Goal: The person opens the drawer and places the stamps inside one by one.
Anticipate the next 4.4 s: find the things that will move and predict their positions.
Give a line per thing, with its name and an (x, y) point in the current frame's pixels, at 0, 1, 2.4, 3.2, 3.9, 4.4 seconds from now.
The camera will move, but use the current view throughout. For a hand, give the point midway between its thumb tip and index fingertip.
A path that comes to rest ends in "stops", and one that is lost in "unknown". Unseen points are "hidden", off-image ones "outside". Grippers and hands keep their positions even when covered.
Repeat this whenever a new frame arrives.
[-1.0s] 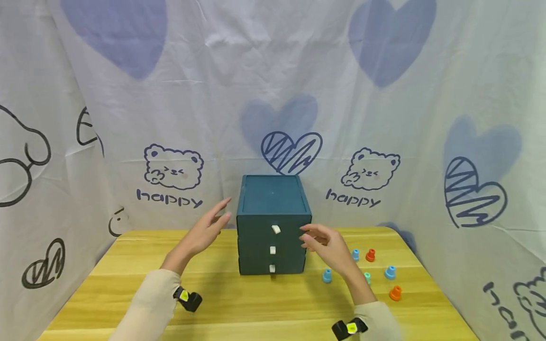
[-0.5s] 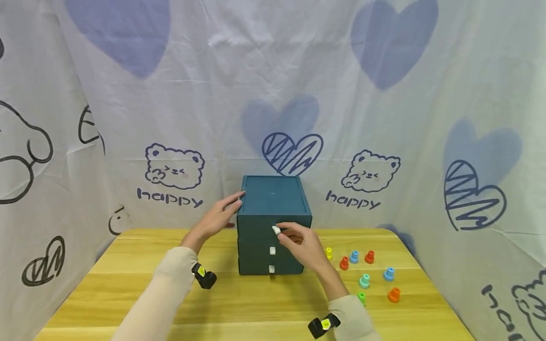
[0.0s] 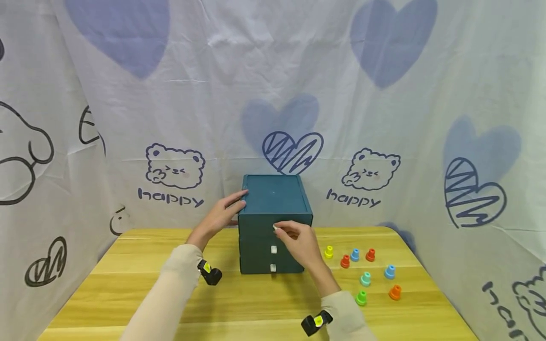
teal drawer with white pull tab: (273, 225) (277, 240) (278, 256) stops
right hand: (272, 225) (275, 245) (276, 266) (287, 270) (322, 255) (322, 257)

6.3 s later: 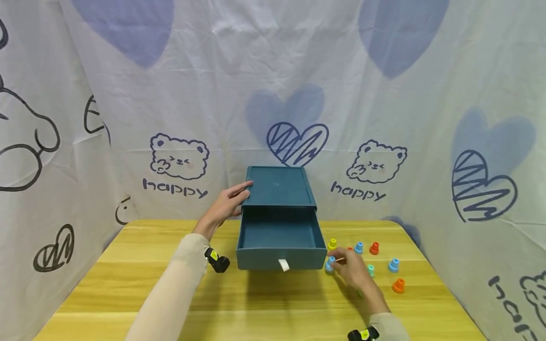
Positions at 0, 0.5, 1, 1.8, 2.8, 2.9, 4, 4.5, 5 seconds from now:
light blue stamp: (330, 264) (331, 254) (339, 227) (322, 210) (290, 209) (288, 210) (264, 222) (261, 228) (259, 234)
right hand: (325, 256) (326, 246) (331, 220) (315, 206) (282, 205) (280, 205) (259, 216) (257, 222) (261, 216)

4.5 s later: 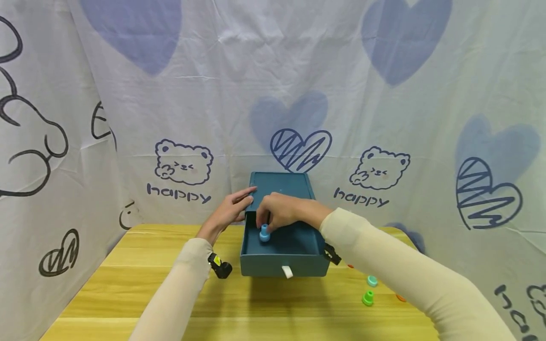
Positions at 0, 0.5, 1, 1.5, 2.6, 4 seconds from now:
right hand: (261, 227) (265, 221) (284, 215) (316, 218) (352, 255) (356, 285)

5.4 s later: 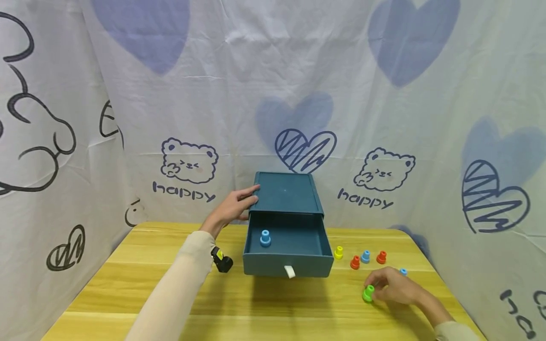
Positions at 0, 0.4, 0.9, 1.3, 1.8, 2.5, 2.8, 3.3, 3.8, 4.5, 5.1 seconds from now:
bright green stamp: (369, 294) (366, 278) (359, 257) (354, 245) (345, 234) (331, 223) (329, 222) (322, 219) (312, 221) (295, 225) (285, 226)
right hand: (361, 287) (357, 272) (350, 251) (346, 241) (337, 231) (324, 219) (322, 218) (315, 216) (305, 217) (289, 220) (279, 223)

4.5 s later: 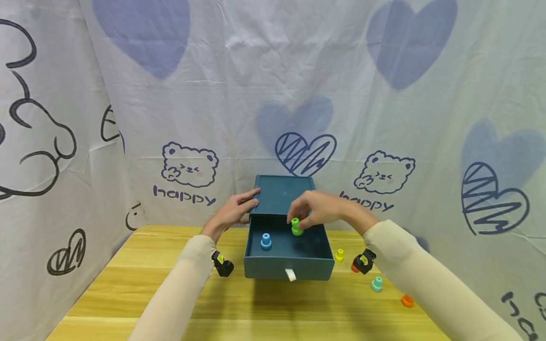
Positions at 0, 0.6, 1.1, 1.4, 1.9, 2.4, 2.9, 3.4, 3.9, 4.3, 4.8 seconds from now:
bright green stamp: (296, 227) (286, 229) (279, 229) (276, 231) (283, 244) hidden hidden hidden hidden hidden hidden
right hand: (290, 223) (280, 226) (273, 226) (271, 227) (274, 232) (288, 224) (315, 220) (335, 229) (346, 244) (358, 259) (367, 272)

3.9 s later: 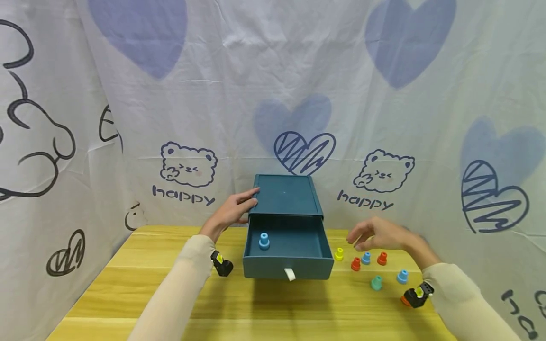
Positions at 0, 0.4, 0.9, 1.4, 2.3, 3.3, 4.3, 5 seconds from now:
mint green stamp: (376, 283) (376, 283) (376, 283) (376, 282) (375, 282) (365, 265) (348, 230) (328, 221)
right hand: (346, 243) (358, 259) (367, 271) (369, 275) (368, 276) (355, 259) (337, 226) (318, 216)

